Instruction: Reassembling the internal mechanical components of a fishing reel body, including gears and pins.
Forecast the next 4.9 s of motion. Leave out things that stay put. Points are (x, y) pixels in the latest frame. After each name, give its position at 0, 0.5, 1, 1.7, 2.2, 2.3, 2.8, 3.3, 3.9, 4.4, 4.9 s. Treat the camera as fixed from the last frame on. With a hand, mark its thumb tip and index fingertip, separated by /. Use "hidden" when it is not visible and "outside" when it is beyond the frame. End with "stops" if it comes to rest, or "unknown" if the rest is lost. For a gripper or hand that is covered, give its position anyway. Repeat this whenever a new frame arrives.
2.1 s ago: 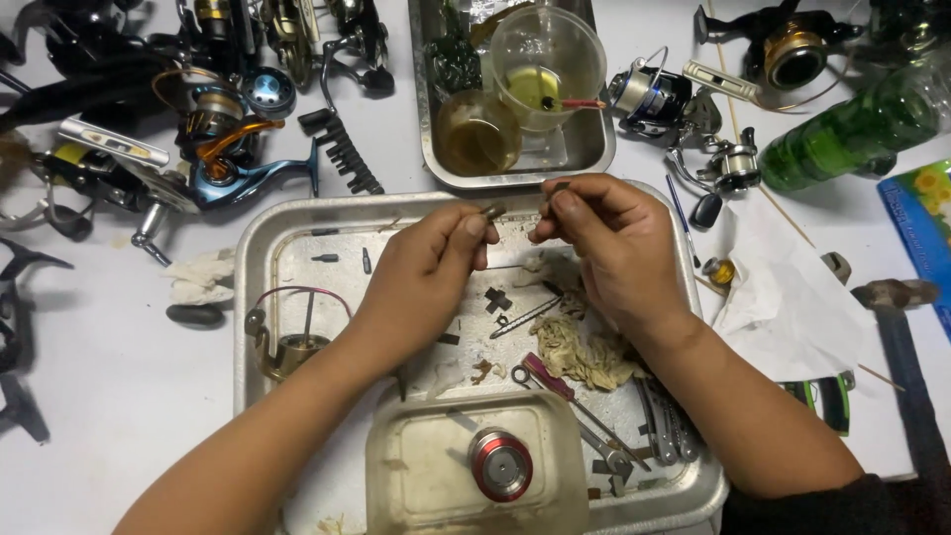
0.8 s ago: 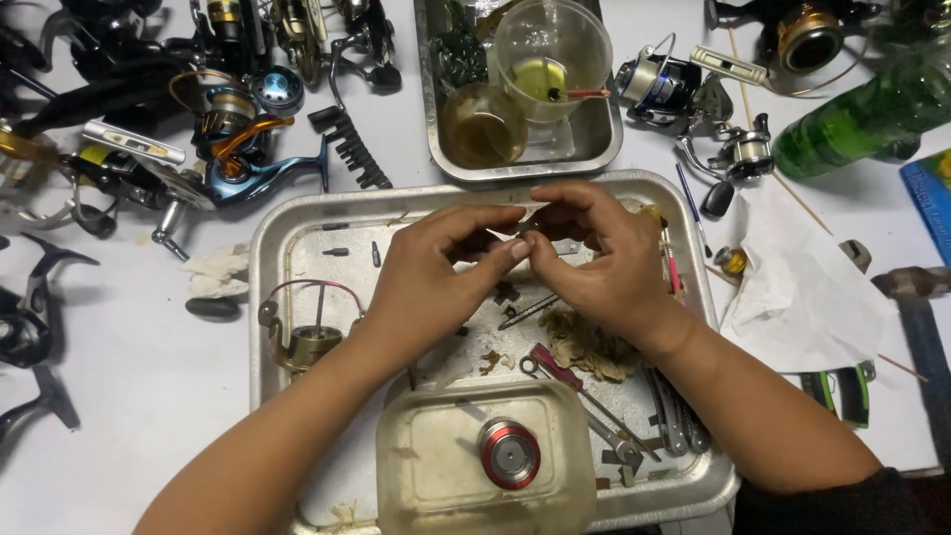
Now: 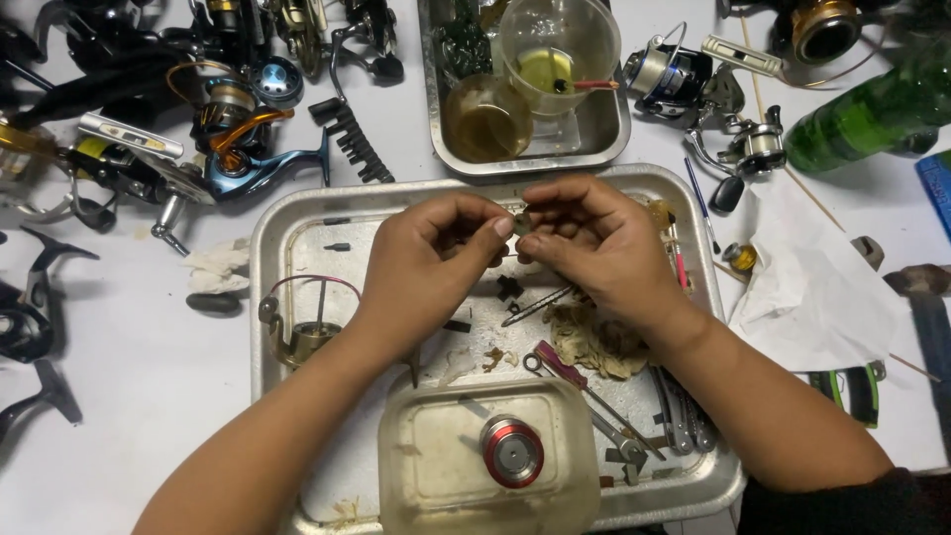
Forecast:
small metal pinion shaft: (522, 223) (516, 220) (514, 227) (512, 228) (514, 234) (514, 238) (515, 242) (519, 248) (519, 223) (513, 228) (512, 234)
left hand: (504, 223)/(508, 217) (482, 217)/(493, 206) (498, 224)/(502, 197) (497, 227)/(511, 217) (500, 230)/(516, 224) (498, 233)/(516, 231) (492, 227)/(508, 229) (509, 239)/(519, 240) (474, 213)/(495, 201) (502, 239)/(504, 203) (497, 245)/(507, 214)
right hand: (528, 250)/(531, 194) (522, 241)/(517, 206) (513, 250)/(517, 198) (524, 227)/(506, 244) (525, 237)/(510, 250) (522, 244)/(510, 254) (518, 247)/(510, 255) (530, 247)/(520, 263) (530, 223)/(519, 236) (524, 230)/(511, 241) (519, 235)/(511, 247)

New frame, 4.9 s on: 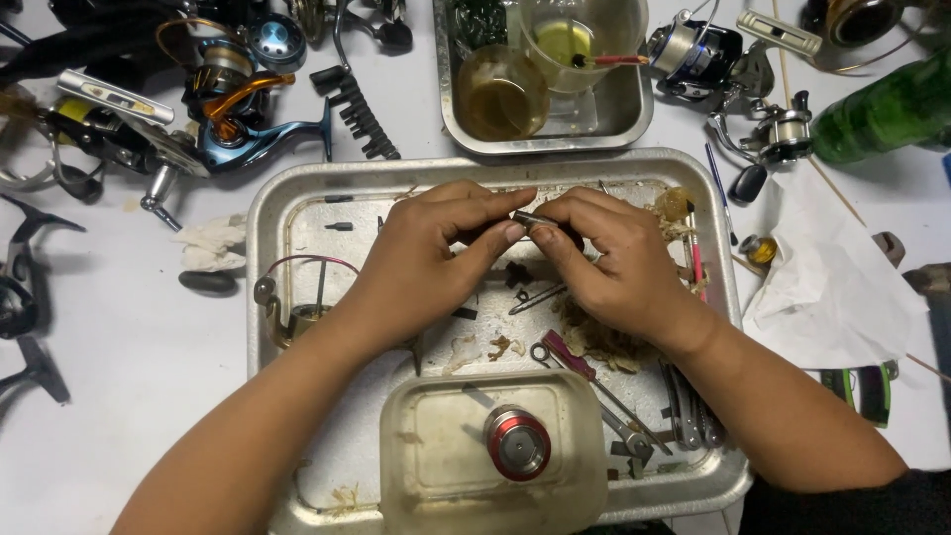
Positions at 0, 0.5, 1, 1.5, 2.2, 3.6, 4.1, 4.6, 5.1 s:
small metal pinion shaft: (529, 218) (533, 230) (535, 242) (535, 240) (531, 241) (529, 234) (534, 247) (540, 252) (533, 246)
small dark sandpaper strip: hidden (515, 227) (528, 237) (527, 233) (525, 235) (518, 230) (522, 234) (526, 237) (530, 240)
left hand: (513, 230)/(525, 196) (510, 235)/(521, 232) (522, 247)/(519, 256) (522, 250)/(511, 260) (518, 246)/(511, 261) (518, 242)/(515, 249) (524, 251)/(516, 265) (529, 260)/(522, 273) (528, 256)/(526, 270)
right hand: (537, 220)/(527, 232) (535, 233)/(526, 237) (538, 252)/(534, 242) (534, 255)/(531, 244) (536, 249)/(534, 240) (551, 238)/(544, 270) (553, 243)/(540, 288) (551, 263)/(541, 279) (550, 266)/(538, 282)

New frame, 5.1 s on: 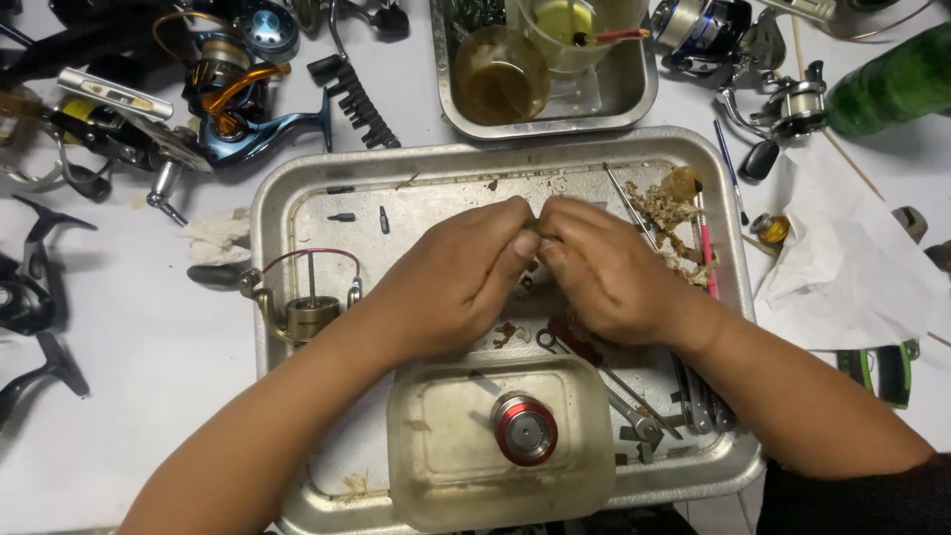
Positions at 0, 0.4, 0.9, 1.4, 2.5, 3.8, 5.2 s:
left hand: (530, 238)/(530, 253) (538, 250)/(527, 255) (541, 250)/(524, 249) (533, 228)/(533, 234) (525, 231)/(528, 232) (527, 245)/(522, 253) (525, 242)/(523, 253)
right hand: (554, 249)/(543, 266) (571, 237)/(536, 266) (565, 230)/(547, 269) (572, 214)/(581, 261) (566, 225)/(555, 261) (571, 252)/(539, 279) (565, 251)/(533, 262)

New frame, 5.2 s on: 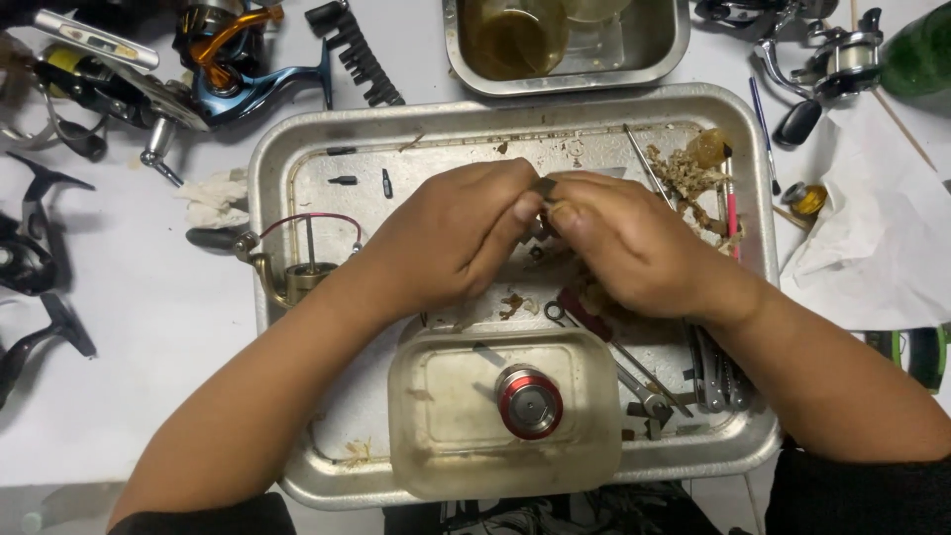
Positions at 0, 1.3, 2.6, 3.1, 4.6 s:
small metal pinion shaft: (547, 205) (548, 194) (550, 186) (533, 176) (554, 174)
small dark sandpaper strip: (544, 187) (541, 187) (548, 165) hidden (551, 150)
left hand: (528, 202)/(528, 215) (528, 191)/(529, 209) (531, 178)/(531, 204) (507, 155)/(512, 199) (534, 158)/(535, 196)
right hand: (574, 214)/(539, 226) (575, 197)/(546, 214) (552, 207)/(568, 199) (532, 205)/(566, 187) (561, 183)/(591, 176)

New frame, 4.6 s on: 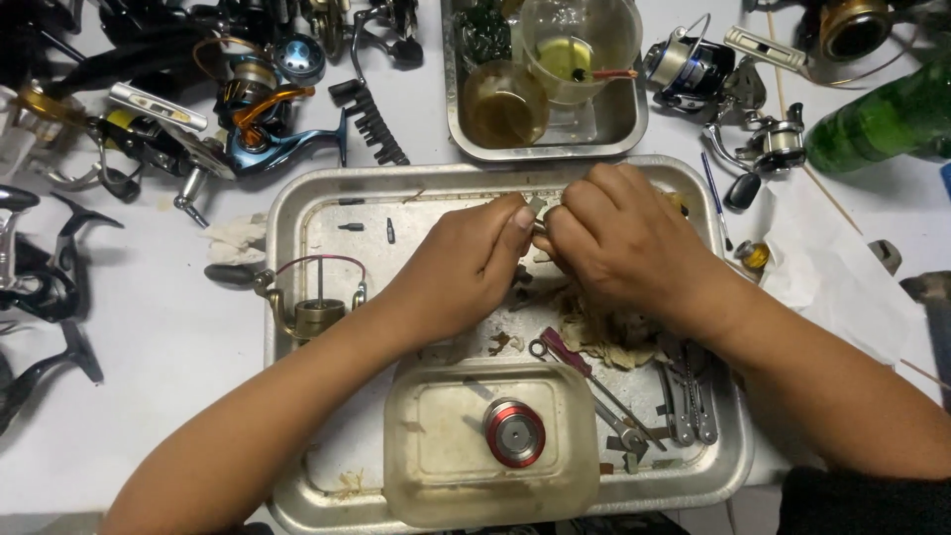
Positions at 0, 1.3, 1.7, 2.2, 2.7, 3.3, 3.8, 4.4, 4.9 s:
small metal pinion shaft: (538, 226) (558, 209) (550, 223) (549, 229) (558, 240) (552, 254) (549, 260) (555, 245) (544, 250)
small dark sandpaper strip: (535, 207) (501, 179) (509, 198) (454, 249) hidden hidden hidden hidden hidden
left hand: (521, 213)/(522, 244) (506, 187)/(525, 195) (510, 208)/(514, 193) (521, 237)/(531, 224) (529, 266)/(534, 273) (530, 258)/(528, 273) (537, 265)/(536, 276) (529, 252)/(528, 250) (538, 248)/(549, 230)
right hand: (544, 233)/(569, 229) (577, 215)/(578, 251) (555, 233)/(565, 251) (553, 240)/(561, 248) (568, 247)/(571, 271) (573, 253)/(571, 287) (572, 261)/(549, 287) (578, 248)/(561, 276) (559, 262)/(552, 275)

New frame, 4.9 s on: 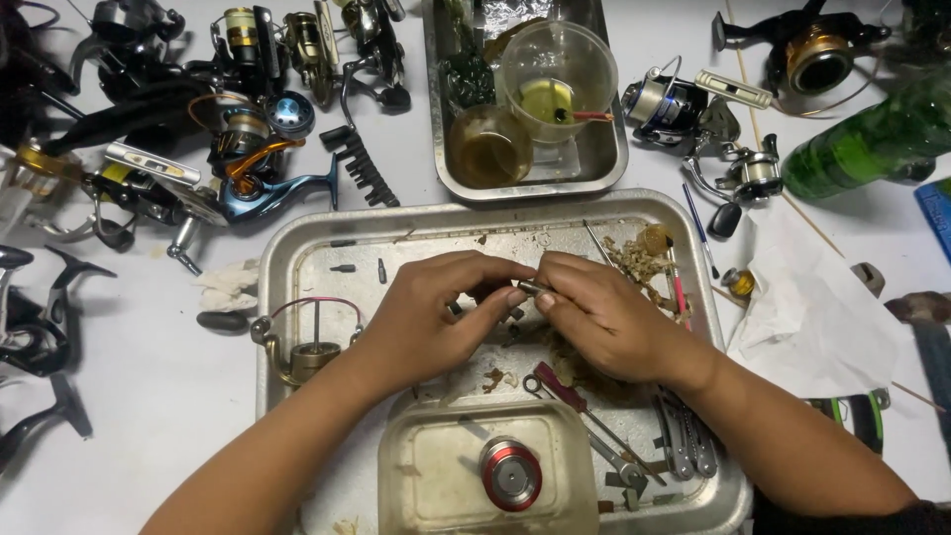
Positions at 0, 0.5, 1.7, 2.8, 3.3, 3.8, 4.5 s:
small metal pinion shaft: (530, 287) (533, 289) (536, 286) (533, 289) (534, 287) (534, 286) (550, 302)
right hand: (546, 299)/(540, 311) (533, 303)/(552, 304) (535, 301)/(550, 295) (531, 304)/(546, 303) (547, 291)/(533, 310) (533, 301)/(548, 289) (550, 318)/(566, 303)

